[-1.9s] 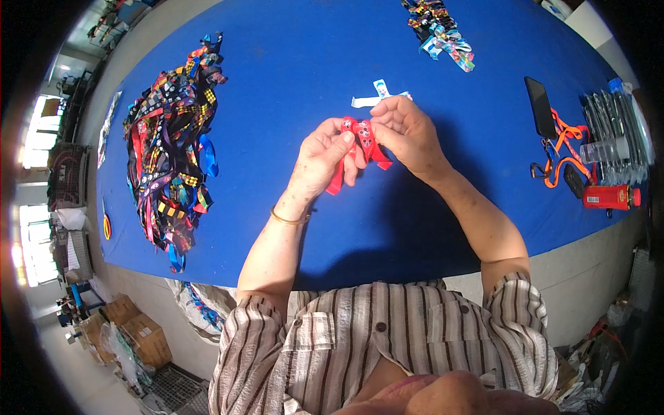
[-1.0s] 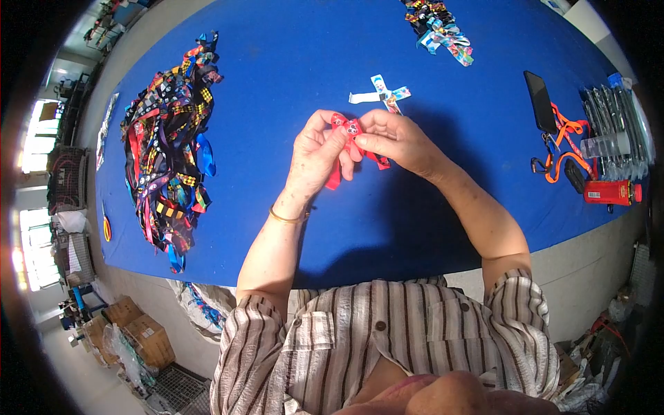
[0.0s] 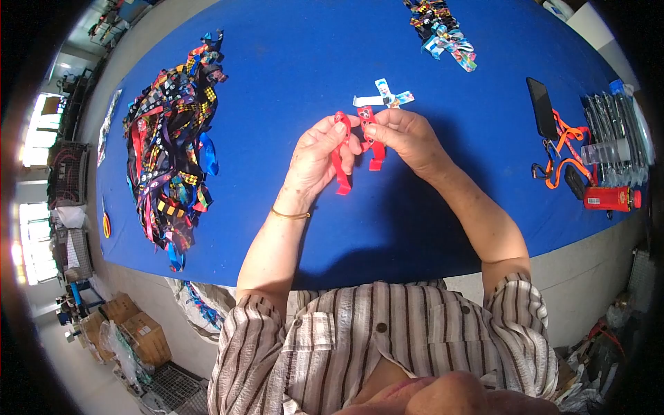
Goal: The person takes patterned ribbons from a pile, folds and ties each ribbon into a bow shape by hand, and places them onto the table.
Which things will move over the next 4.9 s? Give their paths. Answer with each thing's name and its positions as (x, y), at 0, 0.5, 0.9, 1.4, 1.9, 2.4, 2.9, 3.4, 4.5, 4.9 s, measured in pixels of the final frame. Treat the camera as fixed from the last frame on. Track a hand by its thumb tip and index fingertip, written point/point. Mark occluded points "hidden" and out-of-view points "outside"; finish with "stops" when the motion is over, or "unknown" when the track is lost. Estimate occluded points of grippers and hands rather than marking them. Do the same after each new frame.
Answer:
left hand: (338, 122)/(354, 121) (340, 124)/(341, 128) (350, 130)/(350, 128) (345, 124)/(351, 125) (340, 123)/(348, 119) (343, 128)/(346, 119) (352, 136)/(349, 133) (364, 141)/(358, 140) (363, 150)/(345, 145) (368, 149)/(353, 146)
right hand: (370, 128)/(365, 134) (367, 132)/(363, 135) (367, 135)/(364, 140) (371, 126)/(366, 136) (370, 130)/(362, 134) (372, 124)/(365, 131) (367, 139)/(364, 132) (370, 128)/(371, 129) (374, 148)/(367, 130) (372, 147)/(370, 129)

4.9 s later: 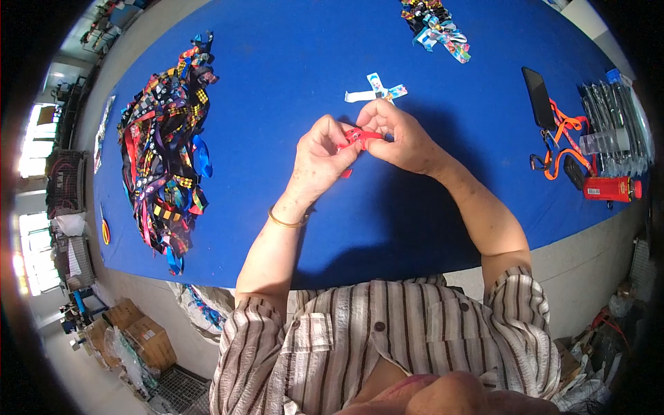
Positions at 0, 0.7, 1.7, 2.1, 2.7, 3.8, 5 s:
red patterned ribbon: (356, 136) (357, 135) (362, 137) (359, 123) (354, 121) (356, 131) (348, 126)
left hand: (361, 145)/(345, 143) (355, 138)/(344, 142) (356, 143)/(353, 150) (350, 133)/(348, 125) (336, 126)/(333, 108) (353, 133)/(350, 125) (325, 117)/(333, 123)
right hand: (365, 143)/(362, 124) (363, 141)/(363, 129) (368, 123)/(366, 127) (374, 111)/(372, 107) (372, 111)/(372, 109) (368, 124)/(367, 125) (369, 118)/(365, 119)

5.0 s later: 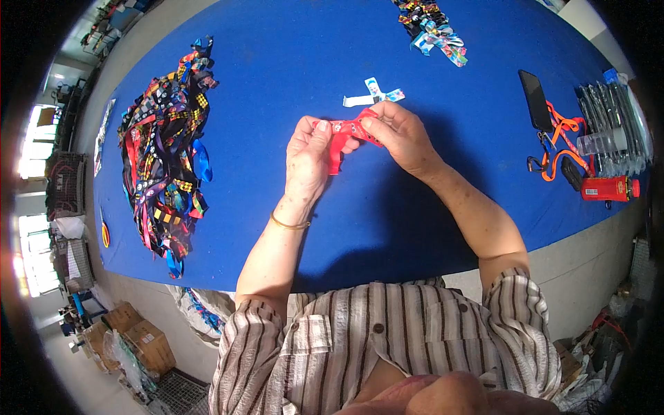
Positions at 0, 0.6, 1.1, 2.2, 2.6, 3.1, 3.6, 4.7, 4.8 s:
red patterned ribbon: (347, 131) (352, 138) (358, 131) (362, 147) (367, 149) (361, 141) (363, 148) (382, 148) (383, 146)
left hand: (324, 122)/(331, 128) (348, 133)/(333, 127) (341, 131)/(337, 124) (358, 142)/(363, 141) (364, 148)/(365, 146) (350, 136)/(353, 139) (338, 161)/(337, 161) (369, 178)/(382, 141) (370, 178)/(385, 143)
right hand: (367, 123)/(363, 124) (364, 128)/(365, 134) (364, 124)/(364, 127) (363, 129)/(372, 131) (363, 128)/(370, 129) (361, 139)/(368, 138) (363, 144)/(376, 143) (377, 129)/(378, 125) (378, 128)/(380, 126)

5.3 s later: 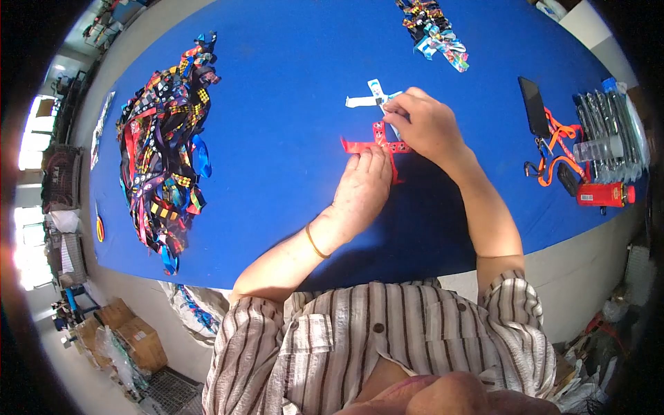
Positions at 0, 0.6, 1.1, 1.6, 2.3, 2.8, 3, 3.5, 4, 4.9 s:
red patterned ribbon: (382, 146) (379, 126) (383, 99) stops
left hand: (376, 179)/(382, 147) (373, 170)/(379, 138) (374, 170)/(379, 142) (374, 171)/(381, 145) (377, 171)/(383, 142) (375, 168)/(382, 141) (376, 169)/(382, 141) (379, 169)/(378, 160) (273, 123)/(269, 121) (290, 157)/(288, 150)
right hand: (392, 114)/(395, 112) (396, 120)/(400, 121) (395, 89)/(400, 90) (402, 80)/(402, 72) (431, 286)/(450, 227) (480, 276)/(439, 200) (465, 282)/(435, 215) (310, 264)/(301, 247) (349, 285)/(337, 280) (300, 191)/(279, 169)

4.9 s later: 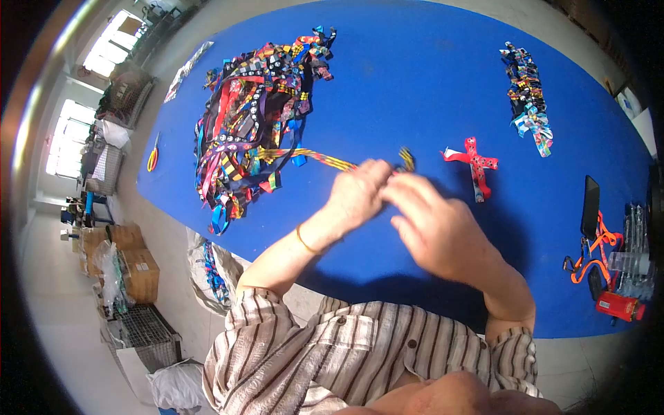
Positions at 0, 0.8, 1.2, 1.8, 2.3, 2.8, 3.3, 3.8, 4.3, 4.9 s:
yellow and black checkered ribbon: (334, 162) (443, 224) (434, 223) (438, 227) (525, 270) (461, 205) (472, 194) (463, 203) (460, 210) (448, 191)
left hand: (387, 182)/(388, 175) (376, 194)/(369, 196) (356, 177)/(350, 171) (412, 219)/(415, 213) (430, 220)/(443, 213) (458, 198)/(458, 198) (460, 198)/(460, 196) (457, 204)/(461, 201) (458, 208)/(458, 209) (444, 179)/(444, 183)
right hand: (401, 221)/(392, 196) (509, 252)/(514, 262) (512, 263)/(520, 273) (446, 234)/(452, 231) (438, 223)/(436, 222) (471, 208)/(459, 216) (480, 199)/(476, 200) (468, 202)/(471, 202) (469, 203)/(470, 201) (450, 221)/(455, 218)

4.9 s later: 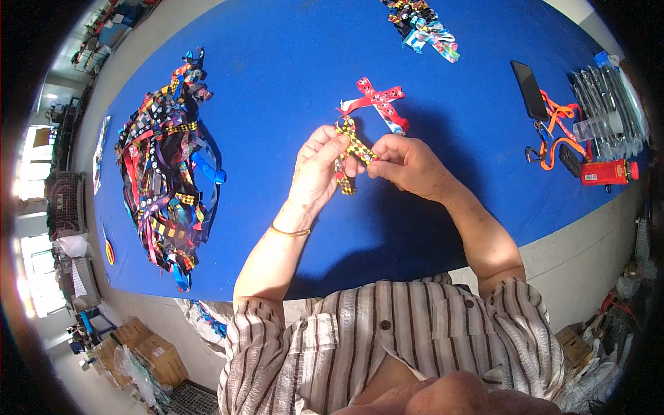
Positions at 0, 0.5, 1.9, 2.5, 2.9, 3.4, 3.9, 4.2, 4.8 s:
yellow and black checkered ribbon: (353, 144) (346, 144) (365, 156) (363, 149) (366, 153) (363, 150) (359, 156) (356, 154) (367, 154)
left hand: (341, 134)/(345, 138) (325, 129)/(336, 130) (349, 148)/(352, 141) (346, 144)/(352, 143) (354, 145)/(360, 146) (341, 138)/(346, 137) (339, 135)/(348, 136) (343, 137)/(350, 137) (349, 144)/(354, 142)
right hand: (371, 173)/(375, 167) (382, 155)/(382, 140) (380, 144)/(384, 160) (381, 148)/(378, 149) (377, 146)/(379, 151) (387, 136)/(388, 133) (385, 138)/(386, 140) (383, 141)/(384, 143) (379, 154)/(378, 137)

